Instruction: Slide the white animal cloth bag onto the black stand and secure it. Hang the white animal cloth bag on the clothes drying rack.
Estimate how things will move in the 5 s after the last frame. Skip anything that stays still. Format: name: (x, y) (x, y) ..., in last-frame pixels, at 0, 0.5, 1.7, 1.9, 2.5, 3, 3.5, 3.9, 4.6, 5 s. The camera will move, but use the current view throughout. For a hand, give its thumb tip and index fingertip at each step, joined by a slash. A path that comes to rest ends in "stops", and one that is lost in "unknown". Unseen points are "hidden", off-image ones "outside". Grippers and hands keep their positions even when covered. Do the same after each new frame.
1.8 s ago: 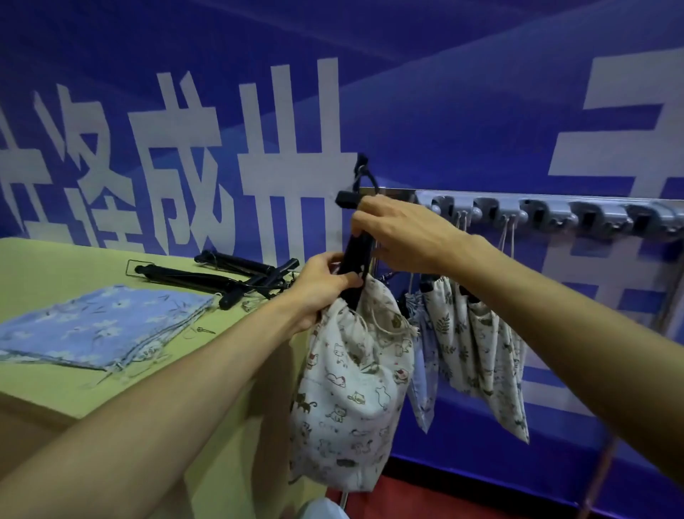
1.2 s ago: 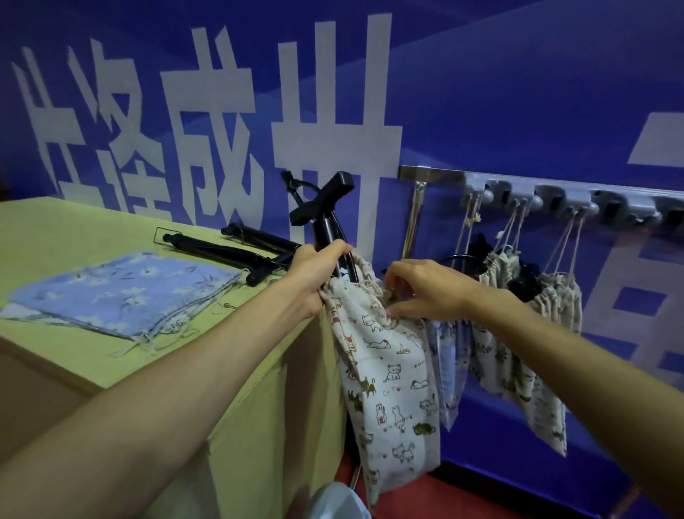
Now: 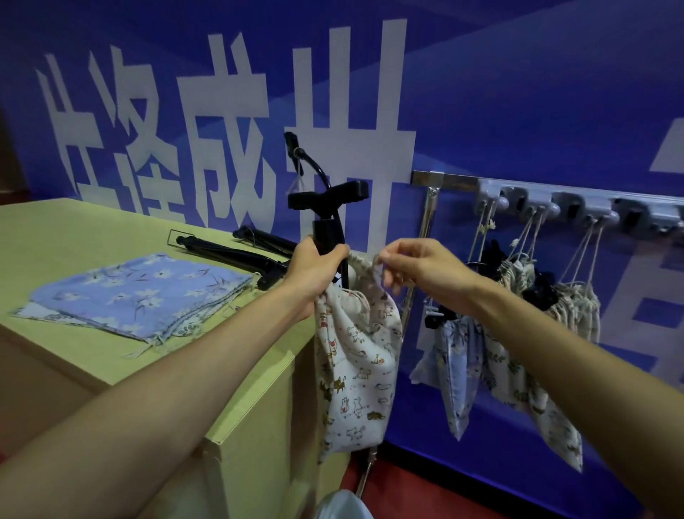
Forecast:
white animal-print drawstring bag: (358, 358) (365, 373) (453, 437) (460, 444) (654, 434) (676, 421) (639, 371) (628, 374) (607, 434) (607, 434)
black T-handle pump (stand): (329, 235) (316, 236) (479, 293) (509, 307) (611, 316) (642, 312) (628, 275) (615, 306) (609, 311) hidden
left hand: (346, 245)/(339, 246) (338, 252)/(334, 256) (474, 299)/(479, 280) (489, 305)/(505, 285) (630, 267)/(635, 259) (672, 248)/(679, 270) (649, 227)/(656, 238) (637, 244)/(645, 256) (352, 248)/(363, 247) (202, 279)/(211, 282)
right hand: (380, 255)/(375, 268) (373, 243)/(373, 259) (456, 211)/(489, 230) (488, 221)/(516, 244) (624, 232)/(620, 245) outside outside/(681, 227) (679, 249)/(669, 261) (385, 243)/(380, 248) (249, 282)/(256, 290)

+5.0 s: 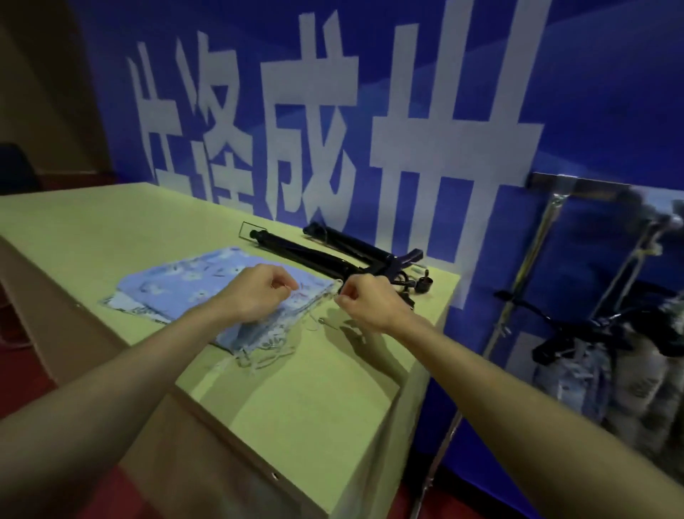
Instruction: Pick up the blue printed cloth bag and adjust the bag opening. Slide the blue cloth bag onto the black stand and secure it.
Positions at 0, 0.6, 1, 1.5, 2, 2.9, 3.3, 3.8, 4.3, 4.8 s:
blue floral drawstring bag: (203, 287) (218, 286) (208, 288) (226, 263) (353, 157) (556, 417) (459, 423) (381, 408) (372, 402) (370, 391)
black T-handle pump (stand): (312, 257) (312, 257) (312, 257) (312, 257) (312, 257) (312, 257) (312, 257) (312, 257) (314, 258) (315, 232)
left hand: (289, 286)/(298, 290) (285, 299)/(283, 305) (247, 279)/(254, 291) (193, 204)/(208, 212) outside/(330, 27) (573, 257)/(581, 273) (462, 281)/(461, 299) (339, 291)/(327, 309) (319, 304)/(316, 312) (324, 295)/(316, 307)
right hand: (339, 295)/(344, 303) (316, 312)/(324, 317) (307, 289)/(307, 292) (271, 271)/(273, 284) (430, 10)/(428, 33) (631, 321)/(609, 310) (524, 266)/(531, 286) (395, 255)/(396, 266) (330, 274)/(343, 262) (333, 239)/(341, 226)

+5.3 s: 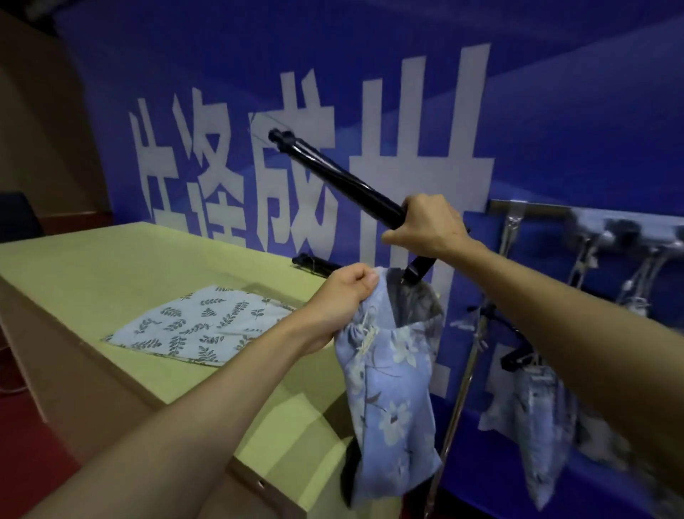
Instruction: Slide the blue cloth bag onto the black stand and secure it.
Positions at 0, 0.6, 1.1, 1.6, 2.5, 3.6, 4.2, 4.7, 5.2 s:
blue floral drawstring bag: (390, 380) (452, 391) (432, 367) (441, 422) (421, 378) (538, 490) (528, 485) (488, 467) (472, 457)
black T-handle pump (stand): (363, 195) outside outside outside outside outside outside (669, 391) (636, 399)
left hand: (375, 273)/(374, 291) (468, 266)/(464, 289) (393, 216)/(416, 214) (474, 294)/(474, 256) (417, 245)/(422, 255) (582, 328)/(573, 309) (514, 310)/(508, 313) (488, 328)/(481, 319) (478, 343)/(474, 327)
right hand: (386, 236)/(404, 226) (564, 320)/(568, 302) (572, 363)/(559, 338) (584, 355)/(571, 333) (603, 358)/(575, 336) (584, 337)/(557, 277) (540, 340)/(564, 366) (553, 330)/(553, 337) (557, 346)/(572, 326)

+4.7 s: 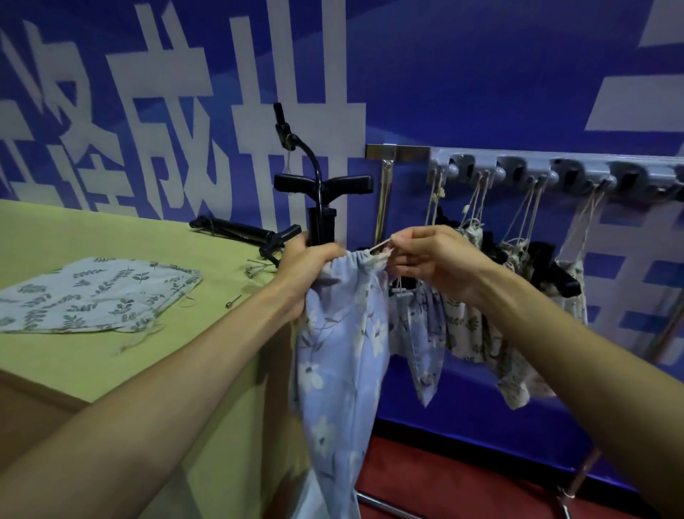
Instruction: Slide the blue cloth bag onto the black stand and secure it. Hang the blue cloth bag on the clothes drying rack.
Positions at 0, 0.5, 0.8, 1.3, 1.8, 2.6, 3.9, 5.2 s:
blue floral drawstring bag: (342, 364) (330, 359) (337, 353) (335, 362) (377, 363) (435, 397) outside (657, 276)
black T-handle pump (stand): (322, 223) (326, 239) (327, 244) (324, 248) (325, 255) (366, 273) (617, 295) (640, 266)
left hand: (344, 251)/(338, 245) (339, 268)/(333, 253) (343, 271)/(340, 257) (338, 277)/(337, 264) (345, 271)/(342, 268) (454, 260)/(436, 250) outside (542, 184)/(556, 183)
right hand: (388, 244)/(386, 249) (391, 256)/(398, 237) (368, 279)/(368, 259) (372, 265)/(374, 265) (382, 220)/(394, 235) (422, 222)/(427, 229) outside (617, 169)/(602, 161)

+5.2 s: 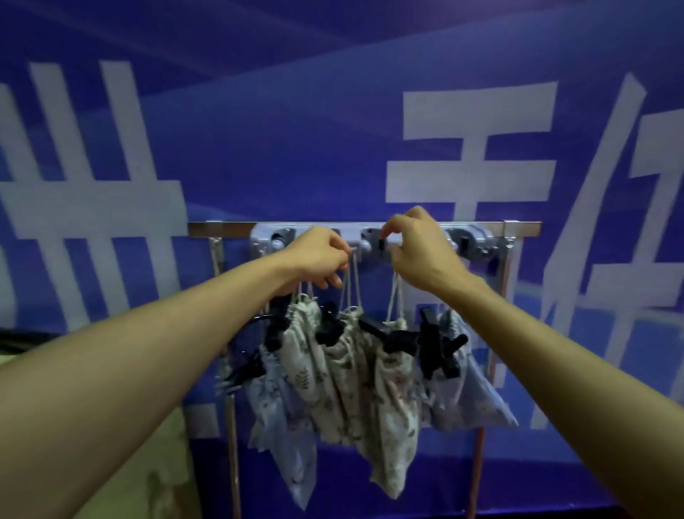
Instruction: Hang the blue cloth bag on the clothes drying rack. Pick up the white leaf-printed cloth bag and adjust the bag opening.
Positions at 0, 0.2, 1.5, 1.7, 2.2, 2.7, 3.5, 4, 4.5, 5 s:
left hand: (340, 258)/(352, 257) (212, 285)/(221, 277) outside outside outside outside outside/(35, 302) (137, 256)/(181, 272) (30, 376)/(31, 389) outside
right hand: (394, 241)/(384, 233) (253, 286)/(247, 277) outside outside outside outside (84, 308)/(23, 317) (219, 268)/(192, 263) (75, 329)/(85, 342) (42, 340)/(71, 343)

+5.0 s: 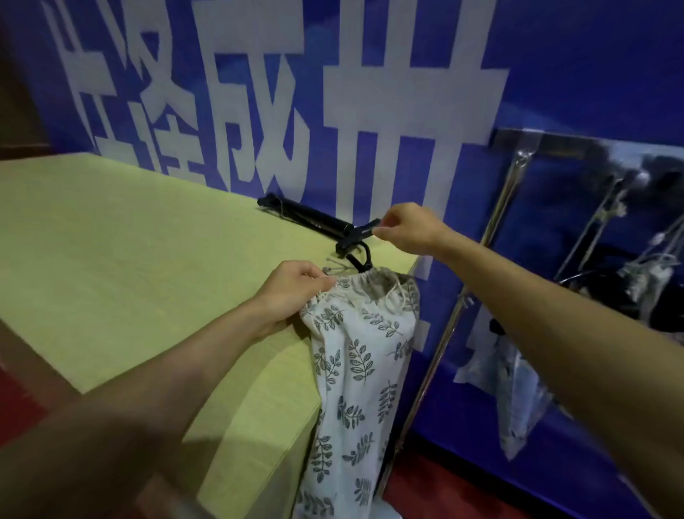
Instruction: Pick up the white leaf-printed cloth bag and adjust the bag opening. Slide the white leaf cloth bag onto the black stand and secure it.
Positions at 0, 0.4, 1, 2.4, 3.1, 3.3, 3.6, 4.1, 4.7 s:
white leaf-print drawstring bag: (358, 385) (359, 373) (358, 375) (372, 357) (379, 391) (381, 390) (400, 378) (451, 412) (438, 477)
black T-handle pump (stand): (312, 218) (311, 220) (332, 236) (459, 133) (619, 240) (630, 240) (603, 262) (607, 296) (552, 307)
left hand: (336, 281)/(330, 288) (334, 281)/(324, 290) (335, 282)/(327, 290) (353, 252)/(371, 247) (346, 279)/(369, 273) (357, 274)/(377, 276) (392, 221)/(421, 232) (527, 204)/(564, 218) (543, 330)/(543, 303)
right hand: (373, 227)/(385, 237) (328, 235)/(339, 223) (356, 260)/(366, 248) (456, 225)/(480, 212) (626, 306)/(630, 283) (647, 305)/(646, 280) (629, 315)/(619, 288) (618, 308)/(592, 257) (564, 322)/(508, 252)

